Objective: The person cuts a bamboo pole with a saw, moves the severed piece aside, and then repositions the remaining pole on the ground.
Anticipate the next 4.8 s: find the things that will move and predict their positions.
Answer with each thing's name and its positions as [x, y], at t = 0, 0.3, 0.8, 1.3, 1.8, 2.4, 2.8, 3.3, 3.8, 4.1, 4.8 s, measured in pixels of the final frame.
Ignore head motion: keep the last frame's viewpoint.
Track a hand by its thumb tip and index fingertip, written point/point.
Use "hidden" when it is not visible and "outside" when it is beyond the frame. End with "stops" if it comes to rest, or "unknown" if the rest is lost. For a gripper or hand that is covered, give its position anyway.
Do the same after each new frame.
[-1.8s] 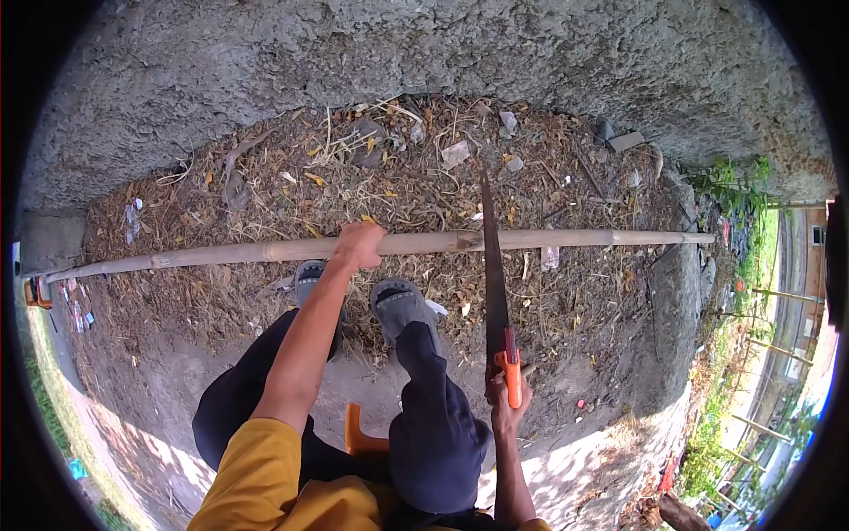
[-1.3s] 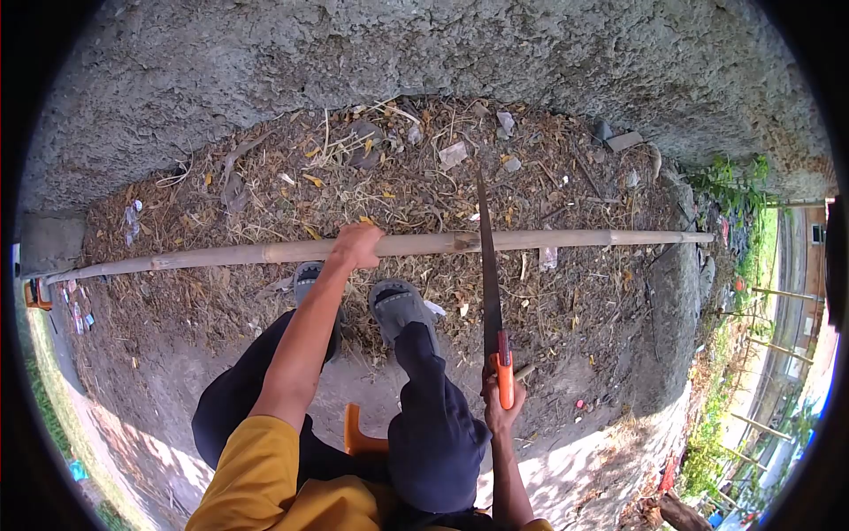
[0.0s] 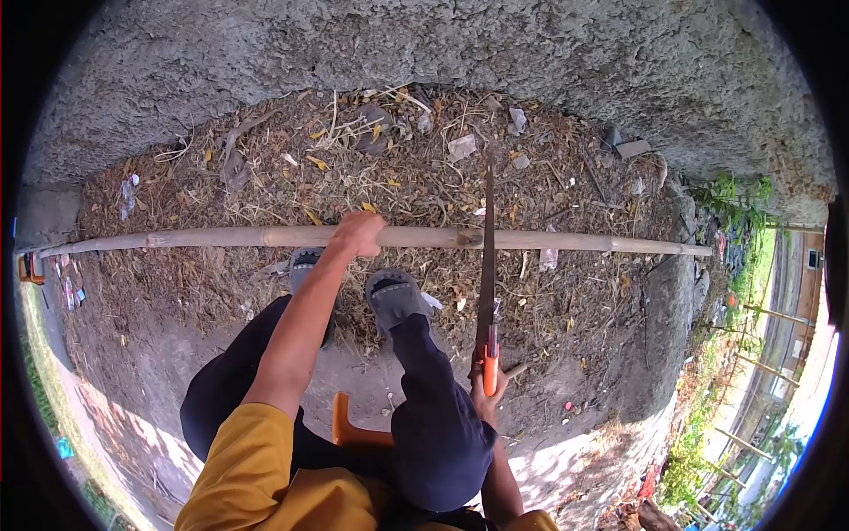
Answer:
hand saw with orange handle: [487, 292] [490, 259] [489, 259] [486, 271] [489, 262] [484, 295] [487, 275] [485, 286] [481, 298] [487, 269] [502, 303]
right hand: [479, 357]/[476, 359] [483, 332]/[482, 335] [477, 332]/[474, 331] [475, 341]/[474, 346] [476, 334]/[473, 337] [473, 358]/[471, 361] [476, 345]/[474, 347] [472, 352]/[470, 354] [474, 356]/[471, 358] [474, 337]/[472, 340] [497, 378]/[495, 383]

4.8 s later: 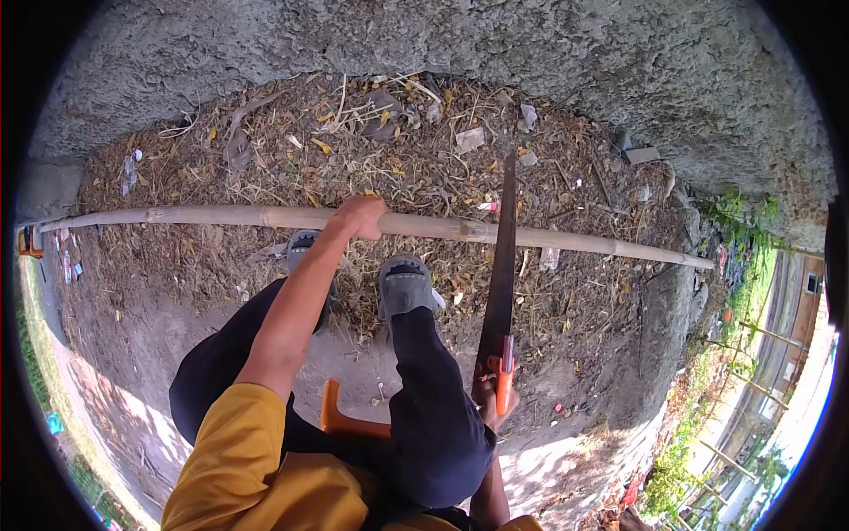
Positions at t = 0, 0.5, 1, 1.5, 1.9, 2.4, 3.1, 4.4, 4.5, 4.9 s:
hand saw with orange handle: [500, 300] [495, 301] [493, 308] [488, 294] [493, 279] [490, 285] [490, 266] [486, 280] [482, 303] [487, 272]
right hand: [490, 376]/[487, 381] [491, 371]/[486, 377] [488, 379]/[484, 384] [482, 361]/[478, 367] [485, 346]/[480, 356] [483, 353]/[480, 362] [481, 336]/[477, 346] [476, 345]/[471, 358] [473, 364]/[470, 375] [476, 342]/[472, 349]

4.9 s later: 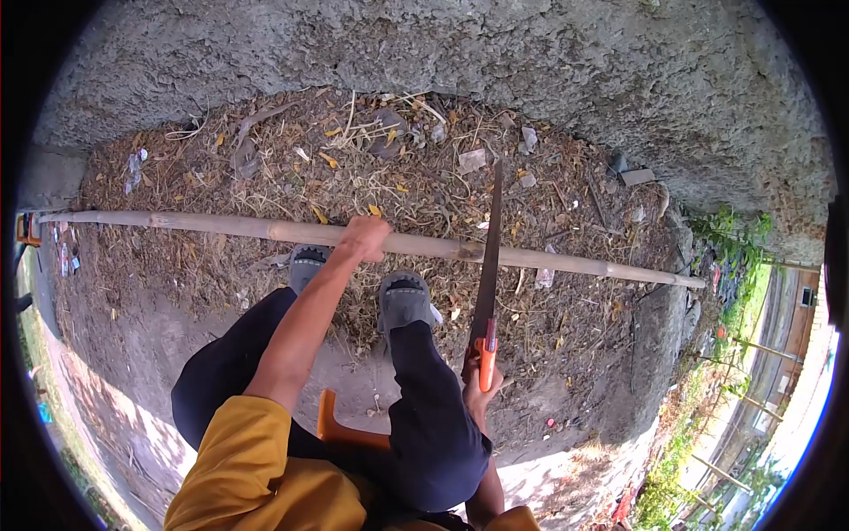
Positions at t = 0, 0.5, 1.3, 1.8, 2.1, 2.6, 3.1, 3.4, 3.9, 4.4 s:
hand saw with orange handle: [486, 289] [487, 289] [485, 305] [485, 312] [487, 295] [490, 287] [488, 290] [482, 314] [498, 322] [496, 321]
right hand: [474, 356]/[470, 362] [476, 358]/[472, 361] [476, 374]/[473, 377] [476, 374]/[472, 374] [477, 365]/[474, 360] [476, 357]/[475, 358] [470, 361]/[467, 367] [472, 370]/[470, 375] [489, 398]/[487, 399] [487, 399]/[487, 390]

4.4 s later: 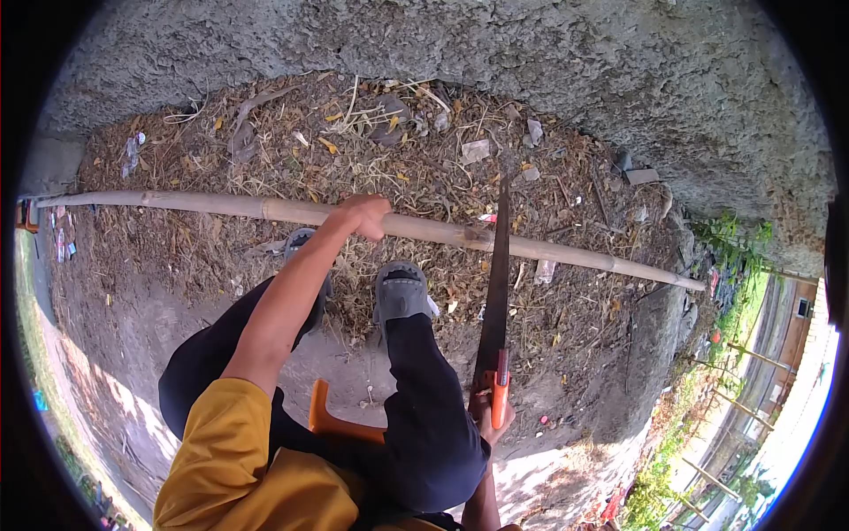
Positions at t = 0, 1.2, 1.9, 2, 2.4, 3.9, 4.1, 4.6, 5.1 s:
hand saw with orange handle: [495, 316] [492, 301] [485, 312] [481, 325] [480, 329] [492, 325] [488, 321] [498, 283] [494, 292]
right hand: [483, 395]/[483, 386] [485, 376]/[480, 379] [473, 377]/[467, 383] [471, 389]/[466, 393] [474, 388]/[470, 392] [479, 401]/[476, 399] [474, 398]/[473, 398] [487, 358]/[484, 364] [482, 365]/[478, 368]

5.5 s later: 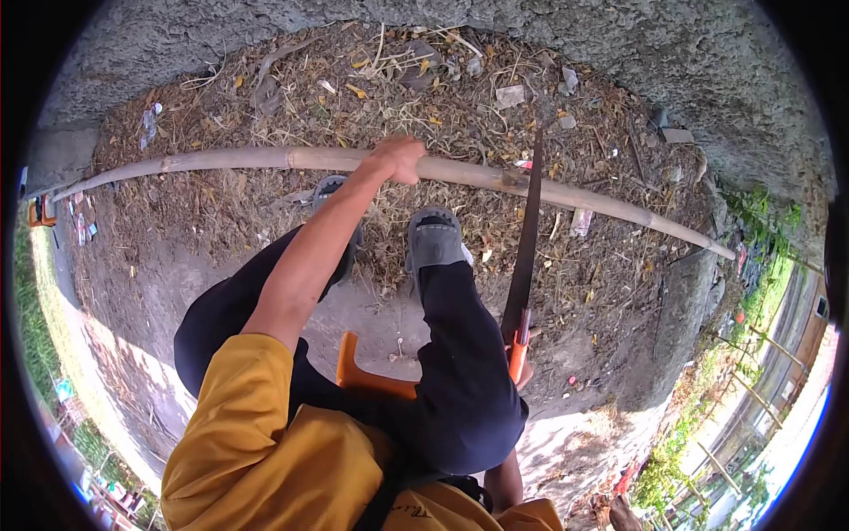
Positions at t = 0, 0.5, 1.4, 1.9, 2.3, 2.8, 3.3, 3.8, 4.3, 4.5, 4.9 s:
hand saw with orange handle: [521, 272] [517, 273] [509, 291] [523, 262] [519, 287] [529, 266] [530, 268] [529, 267] [529, 269] [522, 289] [526, 255]
right hand: [509, 337]/[505, 338] [502, 333]/[498, 336] [490, 340]/[492, 340] [503, 315]/[506, 319] [500, 350]/[501, 356] [508, 322]/[508, 329] [510, 324]/[511, 331] [510, 324]/[510, 331] [509, 329]/[508, 334] [502, 355]/[501, 358] [510, 324]/[506, 328]

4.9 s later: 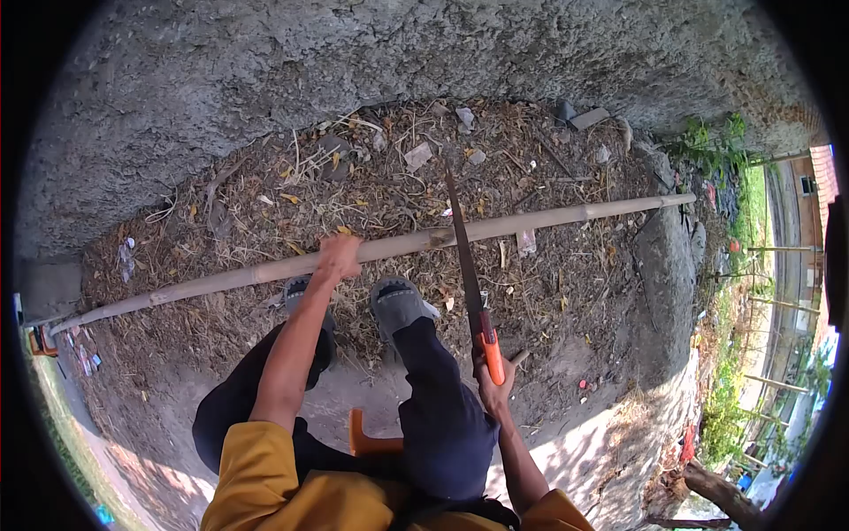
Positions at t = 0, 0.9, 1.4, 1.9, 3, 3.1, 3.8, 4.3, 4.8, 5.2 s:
long bamboo pole: [370, 251] [374, 249] [374, 247] [371, 246] [301, 252] [296, 259] [278, 260] [231, 267] [223, 270] [295, 274]
hand saw with orange handle: [472, 292] [465, 304] [461, 308] [462, 288] [510, 441] [501, 439] [452, 315] [416, 333] stops
left hand: [352, 260]/[358, 245] [350, 262]/[356, 249] [349, 260]/[353, 248] [348, 259]/[354, 247] [252, 304]/[252, 282] [229, 303]/[228, 278] [231, 332]/[226, 303] [263, 255]/[265, 236] [264, 254]/[265, 240] [257, 288]/[254, 265]
right hand: [478, 357]/[477, 362] [480, 370]/[480, 376] [475, 365]/[475, 373] [486, 359]/[485, 362] [507, 436]/[516, 429] [501, 433]/[509, 426] [462, 408]/[463, 391] [446, 342]/[448, 320] [458, 314]/[460, 292] [457, 297]/[463, 258]

